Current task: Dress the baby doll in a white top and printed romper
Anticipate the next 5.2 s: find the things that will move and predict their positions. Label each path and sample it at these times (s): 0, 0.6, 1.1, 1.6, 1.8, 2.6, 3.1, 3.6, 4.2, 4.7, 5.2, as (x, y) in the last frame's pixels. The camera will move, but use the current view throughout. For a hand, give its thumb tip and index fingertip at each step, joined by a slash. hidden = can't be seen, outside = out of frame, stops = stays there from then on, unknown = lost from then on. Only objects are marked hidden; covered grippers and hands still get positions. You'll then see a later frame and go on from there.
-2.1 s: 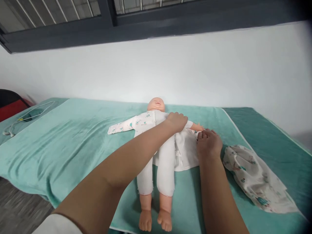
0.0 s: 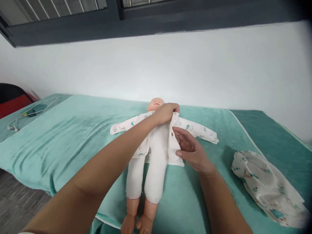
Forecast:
baby doll: (150, 151) (150, 157) (150, 157) (150, 157) (150, 157) (150, 157) (150, 157) (150, 157) (155, 141) (157, 136) (158, 137)
white printed baby top: (168, 135) (154, 135) (155, 134) (154, 135) (154, 135) (151, 137) (151, 136) (154, 136) (158, 125) (160, 122) (160, 122)
left hand: (173, 115)/(176, 116) (150, 115)/(153, 113) (134, 160)/(134, 147) (129, 159)/(133, 151) (129, 160)/(133, 152) (128, 159)/(132, 154) (127, 163)/(133, 156) (134, 135)/(137, 133) (145, 120)/(148, 116) (147, 119)/(148, 113) (120, 117)/(124, 113)
right hand: (175, 150)/(173, 129) (162, 158)/(163, 143) (175, 157)/(177, 150) (177, 159)/(178, 151) (179, 161)/(179, 151) (168, 162)/(162, 148) (168, 165)/(160, 153) (180, 137)/(178, 137) (174, 123)/(176, 122) (176, 121)/(176, 120) (208, 124)/(206, 119)

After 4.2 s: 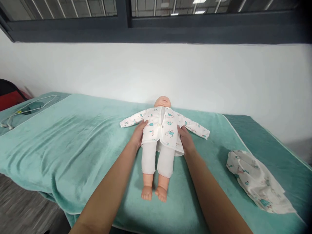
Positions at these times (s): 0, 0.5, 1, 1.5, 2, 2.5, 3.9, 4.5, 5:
left hand: (149, 121)/(151, 118) (151, 120)/(151, 114) (123, 118)/(127, 114) (124, 118)/(125, 113) (121, 118)/(121, 114) (126, 124)/(124, 116) (139, 144)/(142, 141) (141, 146)/(143, 148) (141, 144)/(142, 140)
right hand: (177, 125)/(177, 123) (178, 123)/(177, 122) (206, 126)/(204, 122) (205, 127)/(206, 123) (210, 132)/(213, 128) (196, 135)/(205, 129) (184, 152)/(181, 137) (188, 151)/(185, 147) (187, 153)/(186, 147)

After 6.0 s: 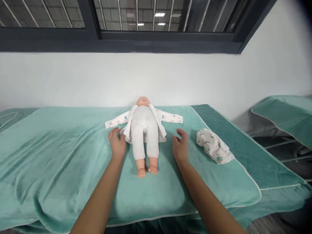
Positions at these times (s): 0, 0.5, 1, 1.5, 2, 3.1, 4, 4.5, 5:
printed romper pants: (214, 146) (209, 142) (147, 137) (131, 145) (126, 147) (142, 146) (125, 147) (129, 159) (141, 148)
left hand: (122, 134)/(122, 130) (133, 136)/(137, 130) (143, 145)/(139, 128) (128, 141)/(126, 129) (123, 134)/(118, 118) (153, 162)/(148, 145) (116, 110)/(123, 114) (132, 125)/(136, 119) (137, 134)/(142, 126)
right hand: (174, 135)/(177, 130) (206, 148)/(211, 140) (157, 134)/(152, 123) (133, 138)/(133, 140) (137, 126)/(132, 106) (142, 105)/(141, 108) (130, 110)/(133, 111) (131, 134)/(131, 142) (151, 107)/(140, 115)

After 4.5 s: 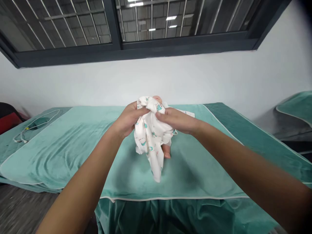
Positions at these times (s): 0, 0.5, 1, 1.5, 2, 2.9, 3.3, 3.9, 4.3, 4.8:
printed romper pants: (153, 132) (161, 127) (154, 133) (157, 132) (160, 139) (162, 159) (164, 145) (165, 141) (168, 138) (162, 136)
left hand: (155, 109)/(157, 107) (158, 115)/(161, 112) (162, 110)/(161, 114) (157, 114)/(158, 112) (167, 122)/(166, 123) (170, 148)/(171, 146) (170, 129)/(168, 129) (165, 126)/(164, 124) (166, 132)/(171, 127) (161, 127)/(161, 124)
right hand: (155, 113)/(153, 123) (168, 98)/(159, 106) (157, 122)/(153, 122) (163, 117)/(156, 122) (166, 128)/(159, 128) (172, 147)/(170, 148) (173, 132)/(174, 133) (174, 126)/(174, 126) (178, 127)/(177, 128) (171, 129)/(171, 125)

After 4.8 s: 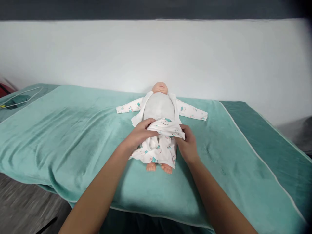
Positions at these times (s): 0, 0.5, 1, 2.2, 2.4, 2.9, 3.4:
left hand: (160, 133)/(161, 127) (160, 121)/(159, 120) (167, 120)/(161, 119) (165, 135)/(163, 127) (165, 138)/(164, 132) (162, 128)/(161, 122) (158, 125)/(156, 121)
right hand: (174, 134)/(175, 128) (153, 133)/(149, 125) (161, 138)/(166, 144) (164, 122)/(160, 118) (164, 122)/(158, 117) (160, 128)/(154, 121) (155, 134)/(150, 123)

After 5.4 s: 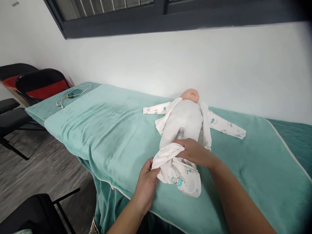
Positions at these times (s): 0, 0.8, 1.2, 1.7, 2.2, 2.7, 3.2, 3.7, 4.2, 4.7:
white printed baby top: (206, 121) (206, 121) (206, 121) (206, 121) (208, 120) (208, 119) (211, 121) stops
printed romper pants: (176, 168) (171, 154) (174, 148) (176, 148) (179, 151) (179, 151) (179, 151) (179, 152) (179, 154) (176, 154)
left hand: (162, 166)/(162, 162) (162, 135)/(163, 133) (164, 128)/(165, 125) (161, 130)/(163, 128) (154, 126)/(157, 122) (160, 119)/(158, 120) (148, 121)/(147, 117) (167, 130)/(168, 131) (168, 134)/(169, 133) (169, 131)/(169, 132)
right hand: (175, 152)/(174, 152) (174, 148)/(175, 147) (176, 139)/(176, 140) (184, 134)/(182, 133) (209, 127)/(211, 126) (207, 132)/(207, 128) (223, 134)/(223, 129) (210, 134)/(208, 132) (196, 143)/(196, 145) (182, 143)/(184, 144)

